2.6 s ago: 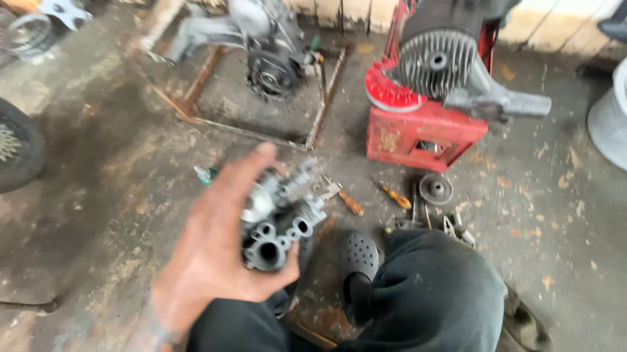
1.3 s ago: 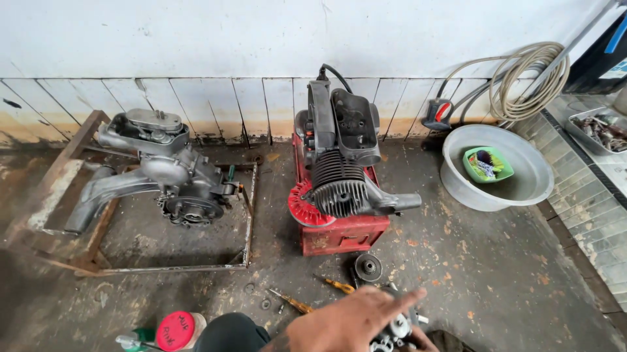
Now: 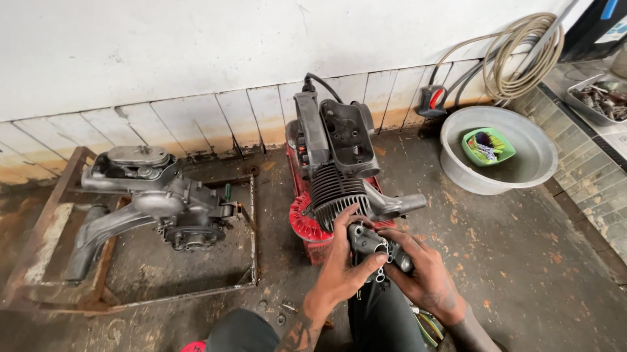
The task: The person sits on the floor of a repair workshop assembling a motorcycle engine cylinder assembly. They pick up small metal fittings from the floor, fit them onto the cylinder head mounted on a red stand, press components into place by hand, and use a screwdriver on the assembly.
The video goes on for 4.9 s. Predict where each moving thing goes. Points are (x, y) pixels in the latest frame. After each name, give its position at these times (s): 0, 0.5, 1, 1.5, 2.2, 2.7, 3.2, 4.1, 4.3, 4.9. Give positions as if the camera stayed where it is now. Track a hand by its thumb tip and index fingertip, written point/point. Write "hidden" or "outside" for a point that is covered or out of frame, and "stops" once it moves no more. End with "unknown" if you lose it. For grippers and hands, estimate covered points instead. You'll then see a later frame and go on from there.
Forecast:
grey metal carburetor: (376, 250) (382, 172) (343, 126) (339, 123) (339, 121) (338, 118) (337, 116) (341, 123) stops
left hand: (381, 258)/(360, 205) (357, 191)/(332, 167) (355, 193)/(336, 168) (356, 193)/(337, 167) stops
right hand: (387, 272)/(382, 231) (391, 174)/(389, 145) (352, 122)/(346, 103) (340, 120)/(337, 104) (343, 116)/(342, 102) (344, 156)/(343, 151) (345, 145)/(346, 143) (353, 119)/(342, 109) stops

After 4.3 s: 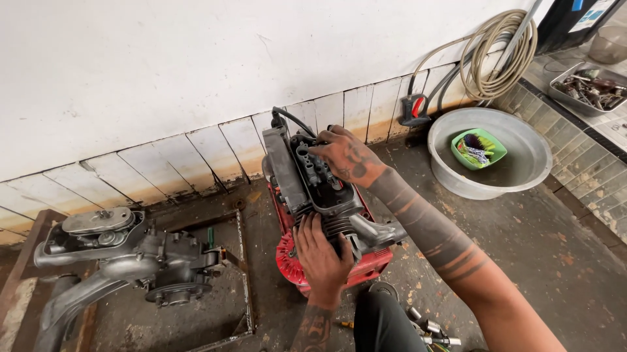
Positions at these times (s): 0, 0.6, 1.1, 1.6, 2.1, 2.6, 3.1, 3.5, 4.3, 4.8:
left hand: (341, 236)/(317, 214) (341, 235)/(317, 214) (342, 235)/(317, 213) (340, 236)/(316, 214) (340, 237)/(315, 215) (341, 239)/(317, 216) (336, 240)/(312, 220) (331, 246)/(303, 222) outside outside
right hand: (327, 159)/(310, 149) (328, 160)/(309, 150) (306, 173)/(310, 148) (305, 167)/(303, 138) (308, 172)/(301, 145) (319, 155)/(317, 129) (399, 306)/(399, 288) outside/(392, 339) outside outside

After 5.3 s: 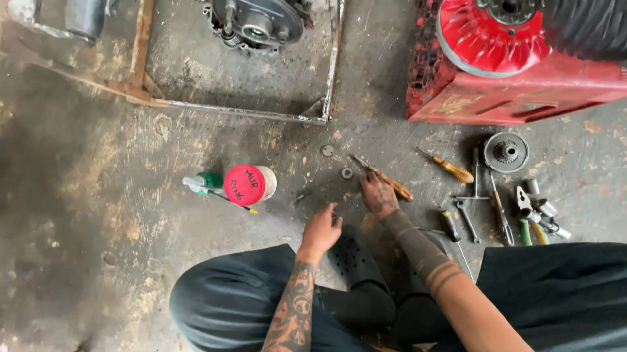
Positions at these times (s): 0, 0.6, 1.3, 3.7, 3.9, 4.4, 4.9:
dark sleeve bolt: (334, 215) (378, 150) outside hidden hidden hidden hidden
small metal washer: (363, 179) (386, 154) hidden hidden hidden hidden hidden
left hand: (340, 221)/(336, 206) (371, 154)/(370, 135) outside outside outside outside outside
right hand: (364, 191)/(362, 180) (390, 155)/(384, 146) outside outside outside outside outside

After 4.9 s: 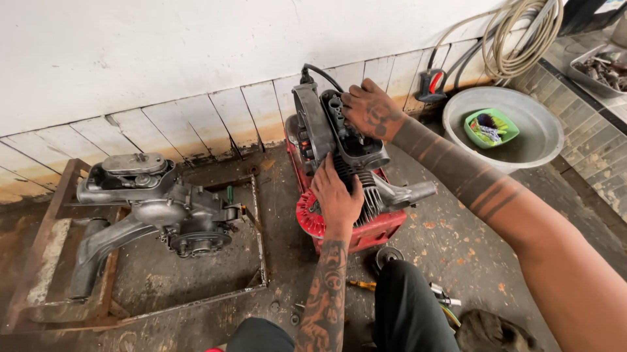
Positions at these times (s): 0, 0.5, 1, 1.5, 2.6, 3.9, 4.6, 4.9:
dark sleeve bolt: (299, 307) (299, 307) (299, 307) (299, 307) outside (356, 292) (341, 92) hidden
right hand: (338, 120)/(352, 112) (348, 122)/(356, 114) (367, 177)/(368, 171) (384, 306)/(381, 291) outside (364, 312)/(359, 297) (337, 101)/(338, 90) (326, 96)/(330, 91)

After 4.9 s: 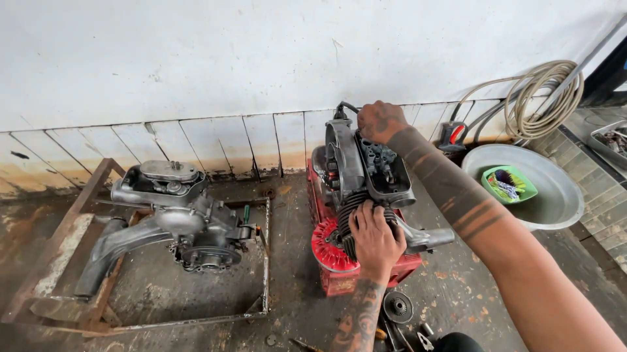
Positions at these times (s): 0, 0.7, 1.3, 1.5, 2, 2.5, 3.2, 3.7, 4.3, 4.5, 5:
right hand: (362, 128)/(365, 125) (360, 127)/(366, 134) (363, 148)/(370, 137) (365, 144)/(369, 134) (365, 145)/(368, 134) (364, 155)/(367, 133) (364, 162)/(373, 138) (366, 171)/(361, 142) (368, 164)/(362, 141) (371, 162)/(366, 139) (362, 160)/(363, 142)

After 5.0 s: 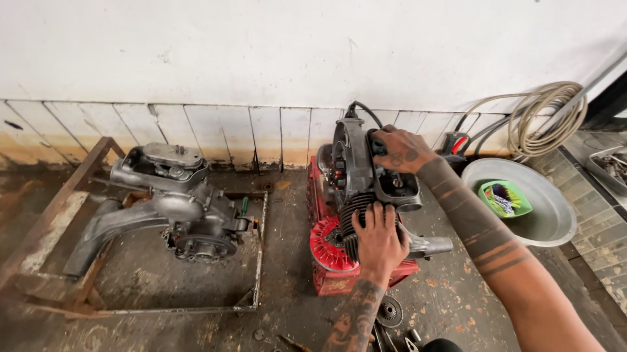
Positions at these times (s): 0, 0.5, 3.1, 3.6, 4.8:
left hand: (399, 230)/(389, 206) (402, 226)/(387, 205) (360, 136)/(346, 129) (354, 143)/(342, 134) (351, 142)/(340, 133)
right hand: (372, 158)/(373, 139) (371, 131)/(379, 142) (424, 105)/(409, 97) (390, 161)/(396, 141) (370, 130)/(365, 131)

